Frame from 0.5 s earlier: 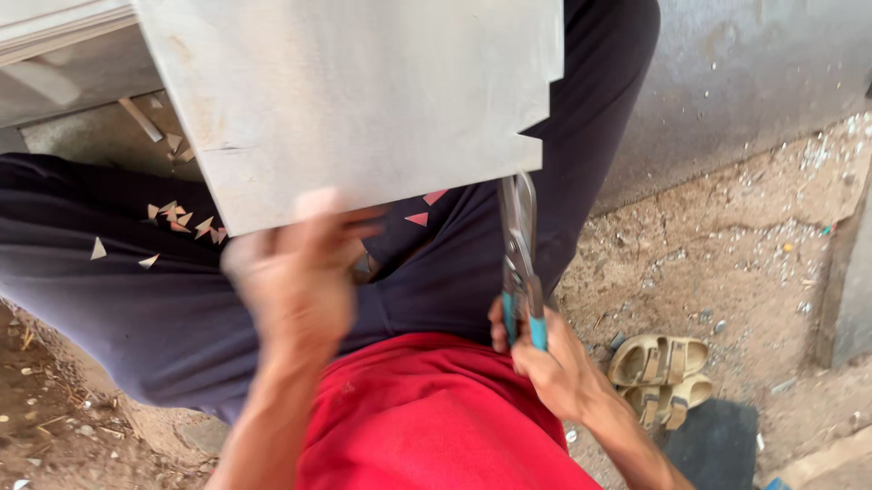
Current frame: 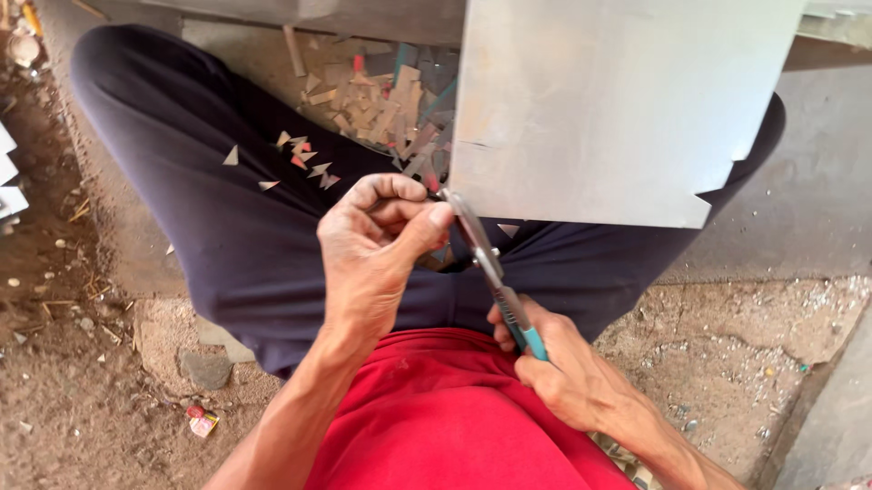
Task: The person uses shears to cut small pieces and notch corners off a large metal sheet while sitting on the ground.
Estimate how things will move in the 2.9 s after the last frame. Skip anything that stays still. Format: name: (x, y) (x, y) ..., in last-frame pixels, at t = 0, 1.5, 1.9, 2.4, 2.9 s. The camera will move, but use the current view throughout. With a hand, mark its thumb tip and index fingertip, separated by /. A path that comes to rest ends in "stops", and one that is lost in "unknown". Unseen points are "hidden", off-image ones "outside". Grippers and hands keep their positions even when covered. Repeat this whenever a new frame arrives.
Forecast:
large metal sheet: (606, 102) outside outside outside (597, 30)
metal shears with teal handles: (496, 279) (454, 229) (459, 209) (557, 236) (556, 244)
left hand: (440, 209)/(420, 192) (287, 198)/(287, 171) (279, 201)/(236, 202) (281, 11)/(329, 112) (444, 138)/(452, 122)
right hand: (526, 361)/(498, 324) (502, 306)/(468, 267) (521, 261)/(514, 252) (578, 297)/(573, 297) (573, 326)/(542, 299)

